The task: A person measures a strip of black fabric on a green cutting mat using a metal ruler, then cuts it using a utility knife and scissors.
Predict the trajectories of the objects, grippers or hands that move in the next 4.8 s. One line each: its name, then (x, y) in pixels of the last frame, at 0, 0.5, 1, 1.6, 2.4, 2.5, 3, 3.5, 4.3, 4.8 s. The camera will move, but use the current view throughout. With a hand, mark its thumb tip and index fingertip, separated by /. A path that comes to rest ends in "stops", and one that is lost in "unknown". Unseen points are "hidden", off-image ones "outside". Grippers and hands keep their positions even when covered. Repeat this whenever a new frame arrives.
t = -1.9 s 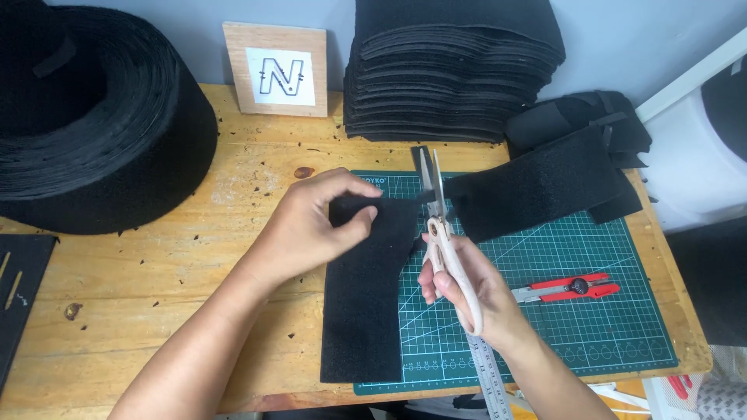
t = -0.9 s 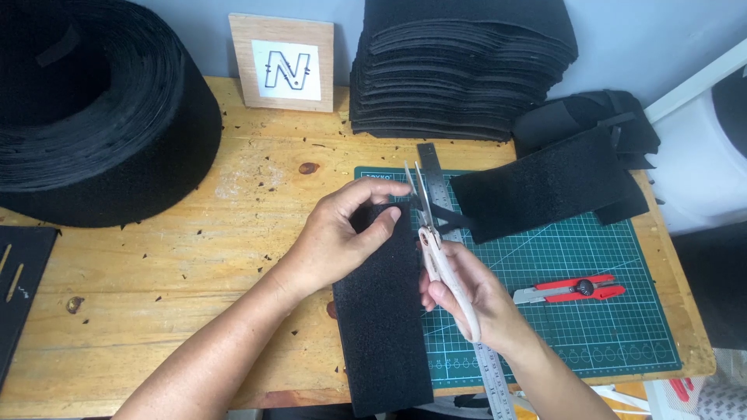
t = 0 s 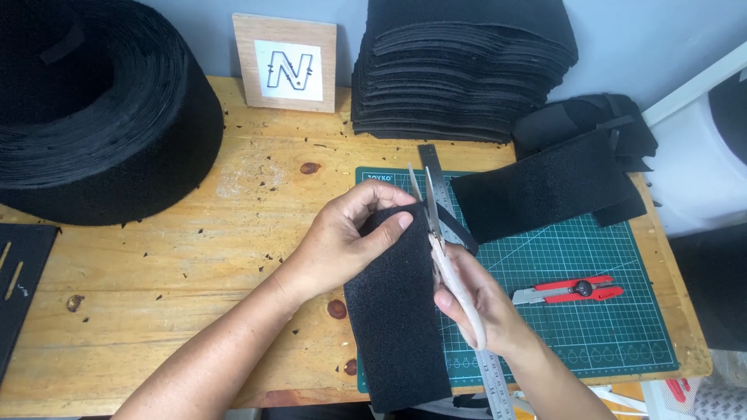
pale pink-handled scissors: (438, 245) (438, 244) (438, 240) (438, 239) (439, 241) (440, 242) (480, 218) (500, 217) (530, 211) (530, 211)
black fabric piece with tapered edge: (396, 306) (396, 310) (397, 309) (398, 310) (399, 310) (400, 311) (398, 301) (389, 273) (402, 279) (405, 272)
thin black fabric offcut: (458, 229) (458, 231) (460, 225) (459, 230) (461, 231) (465, 228) (527, 285) stops
left hand: (405, 220)/(413, 204) (411, 226)/(418, 211) (411, 226)/(417, 212) (412, 227)/(418, 215) (412, 228)/(420, 218) (414, 229)/(421, 219) (403, 215)/(409, 198) (367, 191)/(382, 170) (383, 198)/(390, 175) (394, 204)/(387, 158)
right hand: (437, 299)/(425, 256) (434, 299)/(425, 250) (435, 292)/(425, 250) (437, 290)/(428, 249) (437, 292)/(425, 253) (437, 290)/(425, 245) (461, 257)/(461, 217) (492, 255)/(515, 221) (561, 199)/(558, 186) (437, 209)/(433, 203)

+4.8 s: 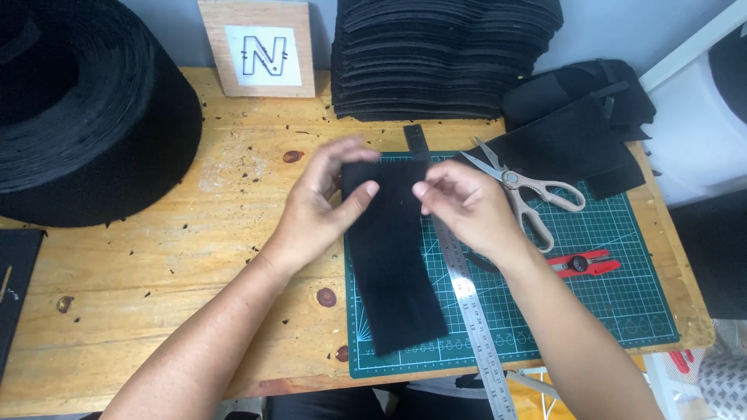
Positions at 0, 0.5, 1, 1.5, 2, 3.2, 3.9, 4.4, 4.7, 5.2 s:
pale pink-handled scissors: (517, 188) (517, 188) (517, 188) (517, 188) (517, 188) (516, 182) (513, 184) (521, 180) (556, 133) (433, 150)
black fabric piece with tapered edge: (390, 257) (388, 250) (379, 273) (377, 270) (377, 273) (369, 258) (364, 258) (354, 264) stops
left hand: (374, 188)/(363, 140) (383, 196)/(385, 166) (378, 192)/(379, 170) (379, 187)/(380, 164) (378, 187)/(378, 170) (367, 180)/(375, 174) (363, 179)/(364, 167) (351, 178)/(342, 172) (350, 178)/(363, 146) (361, 183)/(372, 156)
right hand: (420, 191)/(416, 185) (423, 192)/(424, 197) (415, 206)/(414, 195) (421, 199)/(417, 193) (423, 200)/(418, 193) (512, 192)/(531, 175) (533, 223)/(520, 179) (547, 214)/(531, 177) (559, 198)/(554, 135) (417, 192)/(427, 149)

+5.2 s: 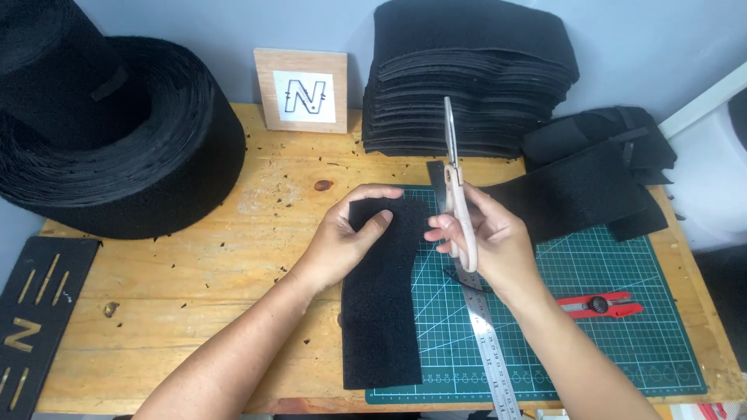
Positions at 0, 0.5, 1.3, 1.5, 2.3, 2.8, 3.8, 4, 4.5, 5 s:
pale pink-handled scissors: (455, 187) (445, 199) (439, 210) (431, 223) (422, 231) stops
black fabric piece with tapered edge: (381, 292) (386, 312) (376, 290) (374, 289) (372, 289) (377, 288) (374, 288) (373, 287) stops
left hand: (387, 214)/(399, 189) (418, 239)/(418, 215) (409, 210)/(406, 201) (404, 209)/(403, 201) (392, 207)/(391, 200) (391, 210)/(386, 199) (400, 211)/(397, 203) (400, 211)/(396, 205) stops
right hand: (438, 224)/(449, 185) (428, 240)/(444, 200) (438, 249)/(433, 218) (434, 257)/(425, 228) (427, 272)/(418, 235) (420, 268)/(421, 221) (415, 264)/(418, 215) (412, 264)/(415, 214) (405, 267)/(409, 217) (406, 271)/(408, 220)

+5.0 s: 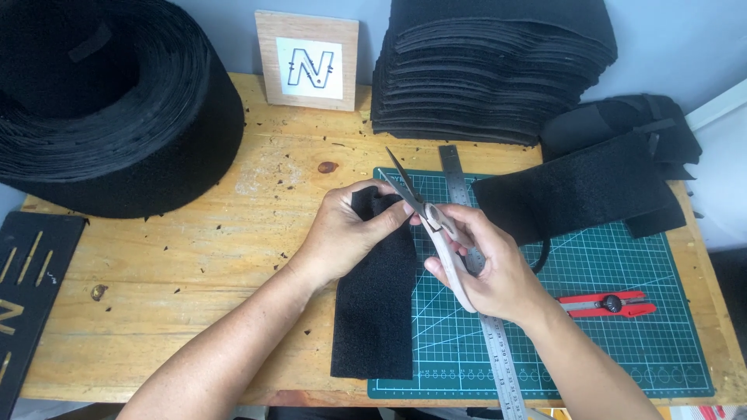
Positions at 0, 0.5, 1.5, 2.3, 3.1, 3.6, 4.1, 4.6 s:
pale pink-handled scissors: (435, 224) (433, 223) (475, 194) (452, 203) (437, 212) (448, 215) (443, 226) (439, 228)
black fabric piece with tapered edge: (376, 285) (374, 284) (385, 306) (360, 287) (348, 254) (353, 278) stops
left hand: (413, 207)/(412, 200) (412, 204)/(410, 199) (425, 227)/(422, 211) (402, 205)/(408, 196) (408, 210)/(416, 202) (405, 202)/(412, 201) (410, 201)/(415, 197) (411, 205)/(417, 200)
right hand: (417, 266)/(423, 211) (415, 263)/(420, 211) (450, 236)/(471, 192) (438, 243)/(457, 199) (429, 256)/(436, 215) (451, 255)/(442, 224) (447, 266)/(436, 229) (445, 271)/(433, 230)

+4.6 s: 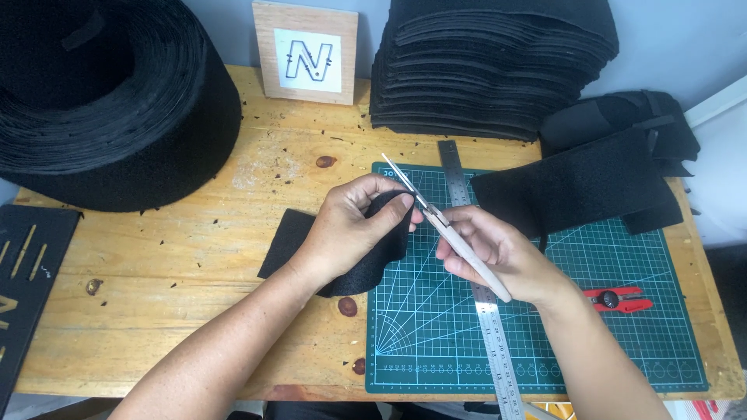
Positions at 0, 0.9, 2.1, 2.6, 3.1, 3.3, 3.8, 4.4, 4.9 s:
pale pink-handled scissors: (439, 223) (438, 220) (436, 220) (432, 218) (471, 190) (448, 207) (568, 150) (494, 177) (466, 192)
black fabric piece with tapered edge: (350, 272) (356, 268) (357, 268) (356, 269) (362, 265) (366, 262) (427, 199) (381, 202) (374, 268)
left hand: (411, 199)/(417, 194) (412, 199)/(418, 188) (412, 203)/(418, 196) (413, 202)/(420, 196) (418, 207)/(427, 201) (431, 226)/(437, 210) (355, 196)/(346, 177) (325, 126)/(331, 123) (387, 193)/(395, 183)
right hand: (444, 266)/(433, 224) (437, 262)/(438, 211) (425, 259)/(426, 211) (420, 254)/(421, 208) (448, 236)/(459, 191) (434, 247)/(450, 198) (517, 184)/(557, 157) (472, 214)/(490, 176) (450, 238)/(460, 192)

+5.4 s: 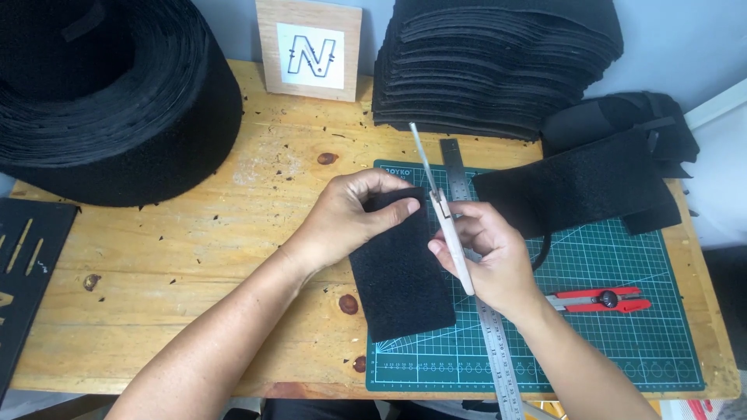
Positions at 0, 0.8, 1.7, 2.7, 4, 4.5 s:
pale pink-handled scissors: (442, 210) (446, 211) (440, 223) stops
black fabric piece with tapered edge: (399, 271) (395, 266) (383, 275) (381, 277) (380, 280) (381, 283)
left hand: (414, 206)/(418, 190) (419, 195)/(422, 191) (414, 195)/(418, 195) (415, 200)/(422, 198) (418, 207)/(424, 205) (418, 208)/(424, 207)
right hand: (432, 249)/(442, 207) (445, 248)/(448, 201) (445, 266)/(434, 223) (439, 264)/(432, 224) (430, 262)/(425, 220) (430, 262)/(425, 215)

